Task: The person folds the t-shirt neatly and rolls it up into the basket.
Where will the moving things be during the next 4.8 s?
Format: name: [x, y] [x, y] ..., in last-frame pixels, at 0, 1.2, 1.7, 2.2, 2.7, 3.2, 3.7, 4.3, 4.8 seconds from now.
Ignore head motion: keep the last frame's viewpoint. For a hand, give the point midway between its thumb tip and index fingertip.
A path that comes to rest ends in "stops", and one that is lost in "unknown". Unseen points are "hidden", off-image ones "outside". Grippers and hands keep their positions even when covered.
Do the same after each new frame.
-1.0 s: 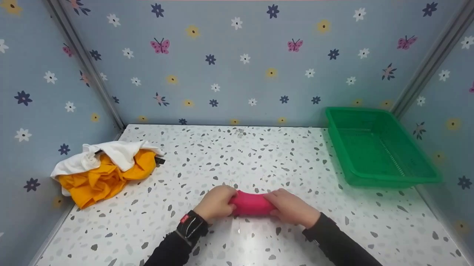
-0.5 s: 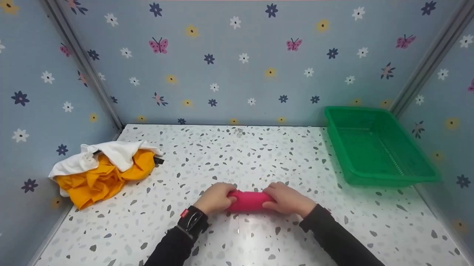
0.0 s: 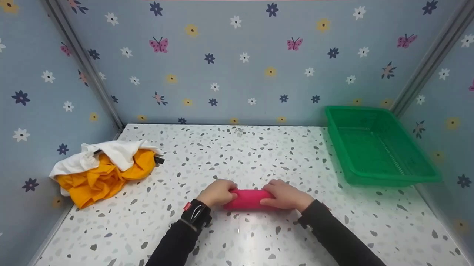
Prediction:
rolled pink t-shirt: [250, 199] [251, 201] [251, 204] [252, 205] [268, 201] [300, 186] [335, 166] [377, 148] [391, 151]
left hand: [231, 193] [231, 195] [233, 197] [233, 201] [230, 198] [223, 197] [220, 199] [217, 204] [215, 205]
right hand: [256, 195] [252, 203] [250, 203] [251, 203] [266, 201] [295, 187] [331, 167] [370, 147] [385, 149]

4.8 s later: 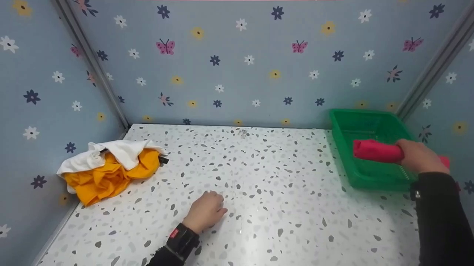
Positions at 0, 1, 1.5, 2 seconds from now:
rolled pink t-shirt: [396, 154] [384, 173] stops
right hand: [390, 153] [375, 168] [373, 167] [375, 163]

